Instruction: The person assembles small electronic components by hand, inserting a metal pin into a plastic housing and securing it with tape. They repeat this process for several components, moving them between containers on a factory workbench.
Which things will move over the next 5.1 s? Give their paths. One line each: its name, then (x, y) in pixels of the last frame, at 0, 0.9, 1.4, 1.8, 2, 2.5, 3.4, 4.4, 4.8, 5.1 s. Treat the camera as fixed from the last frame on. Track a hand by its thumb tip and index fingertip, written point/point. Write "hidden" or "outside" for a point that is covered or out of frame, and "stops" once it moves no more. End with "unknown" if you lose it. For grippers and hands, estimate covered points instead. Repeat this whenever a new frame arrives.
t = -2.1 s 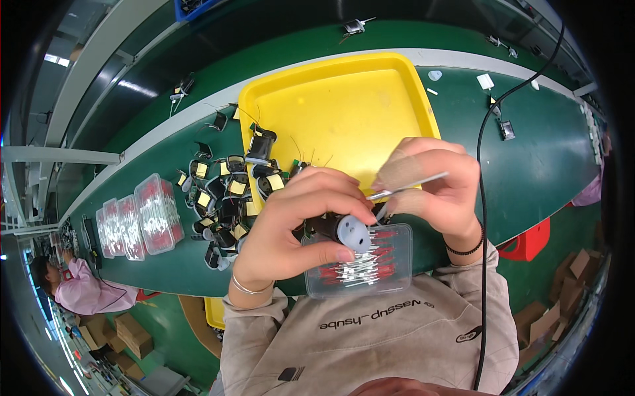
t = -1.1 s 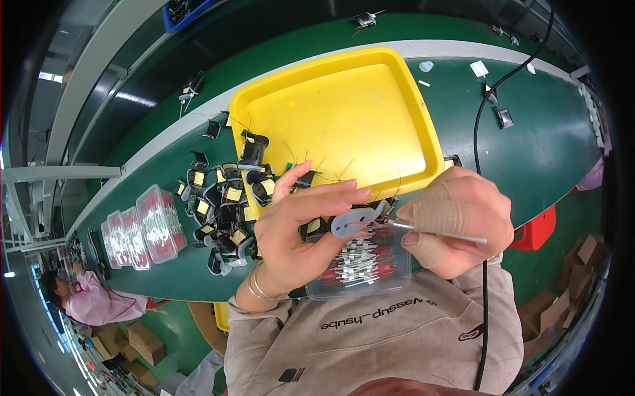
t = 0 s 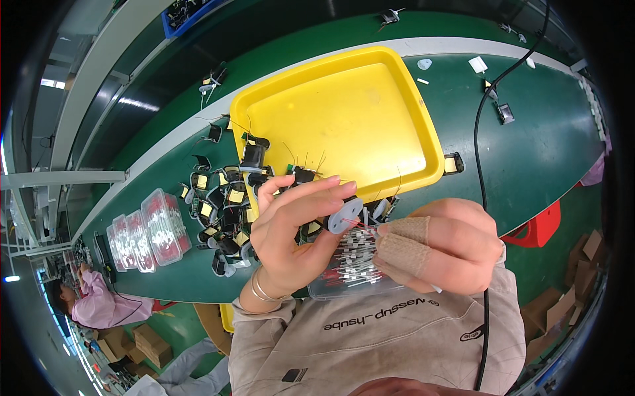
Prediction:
black housing with grey cap: (341, 216) (339, 219) (338, 221) (330, 236) (331, 246) (304, 213) (317, 33) stops
metal pin with red wires: (373, 233) (366, 236) (368, 214) (353, 234) (355, 243) (352, 199) (306, 50) stops
black housing with grey cap: (303, 175) (303, 175) (303, 175) (303, 175) (303, 175) (303, 175) (305, 177) (335, 148) (295, 160) (293, 196)
metal pin with red wires: hidden hidden hidden hidden hidden hidden hidden hidden (355, 164) (368, 131)
left hand: (341, 210)/(335, 199) (345, 215)/(331, 199) (351, 226)/(328, 207) (343, 241)/(318, 233) (348, 254)/(321, 242) (325, 222)/(300, 201) (302, 192)/(288, 167) (317, 149)/(330, 135) (270, 145)/(290, 125) (298, 213)/(288, 168)
right hand: (402, 257)/(387, 237) (397, 255)/(382, 242) (373, 225)/(367, 191) (379, 234)/(364, 220) (380, 241)/(361, 229) (363, 193)/(359, 175) (389, 193)/(366, 153) (370, 257)/(353, 239) (364, 168)/(363, 95) (379, 134)/(385, 79)

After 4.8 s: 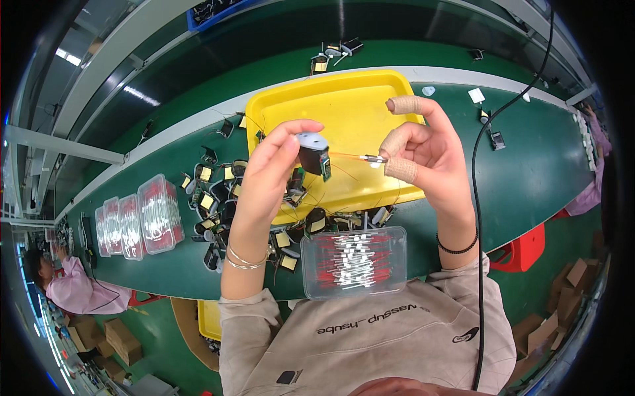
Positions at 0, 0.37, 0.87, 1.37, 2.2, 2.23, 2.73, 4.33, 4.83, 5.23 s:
black housing with grey cap: (315, 155) (311, 187) (339, 206) (349, 199) (347, 203) (348, 202) (345, 205) hidden (337, 211) (336, 213)
metal pin with red wires: (375, 158) (387, 133) (382, 169) (427, 174) (391, 206) (390, 203) (384, 200) (381, 208) stops
left hand: (298, 135)/(317, 121) (317, 200)/(316, 155) (345, 222)/(351, 184) (359, 212)/(354, 177) (350, 198)/(359, 172) (350, 197)/(360, 172) (352, 201)/(353, 174) unknown
right hand: (383, 162)/(388, 102) (395, 138)/(407, 92) (377, 178)/(375, 120) (410, 180)/(422, 156) (389, 214)/(398, 193) (392, 214)/(398, 191) (403, 228)/(399, 193) (403, 235)/(397, 208) stops

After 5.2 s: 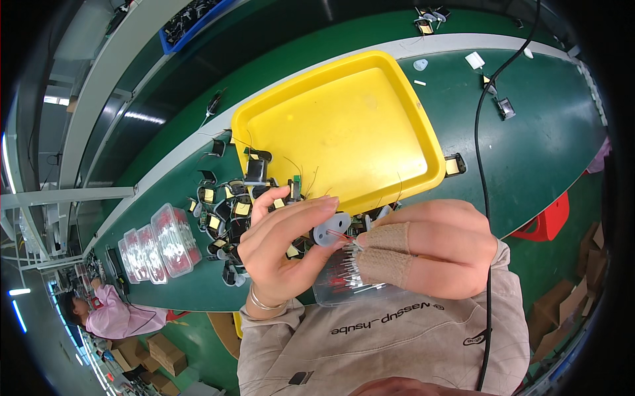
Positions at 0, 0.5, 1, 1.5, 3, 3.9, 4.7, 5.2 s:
black housing with grey cap: (329, 230) (328, 232) (330, 232) (333, 234) (326, 240) (325, 256) (292, 158) (266, 56)
metal pin with red wires: (357, 245) (356, 246) (357, 248) (362, 248) (378, 244) (351, 253) (319, 143) (283, 43)
left hand: (338, 229)/(326, 203) (336, 231)/(326, 204) (336, 231)/(327, 206) (339, 233)/(326, 209) (347, 239)/(321, 220) (346, 260)/(326, 243) (299, 153)/(295, 139) (295, 197)/(300, 185)
right hand: (389, 262)/(371, 245) (396, 265)/(370, 245) (396, 264)/(376, 244) (397, 269)/(376, 248) (367, 244)/(356, 223) (375, 246)/(362, 234) (363, 139)/(356, 113) (404, 123)/(412, 48)

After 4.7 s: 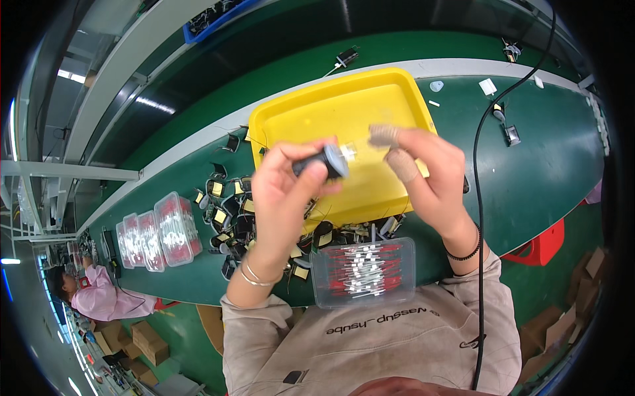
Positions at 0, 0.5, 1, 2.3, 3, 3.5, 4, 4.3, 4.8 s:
black housing with grey cap: (322, 163) (304, 62) stops
metal pin with red wires: (349, 152) (322, 53) stops
black housing with grey cap: hidden hidden (314, 169) (276, 178) (264, 202) (269, 201) (277, 205) (273, 206) (332, 260)
left hand: (322, 159)/(318, 145) (305, 200)/(311, 189) (316, 162)/(312, 148) (297, 178)/(268, 150) (293, 212)/(256, 170) (296, 209)/(261, 168) (302, 213)/(270, 173) (298, 212)/(265, 175) (342, 279)/(350, 246)
right hand: (384, 153)/(380, 128) (423, 143)/(438, 75) (379, 267)/(353, 250) (373, 265)/(341, 246) (375, 265)/(340, 245) (381, 263)/(347, 238) (375, 261)/(337, 244) (379, 262)/(345, 238) (396, 211)/(410, 115)

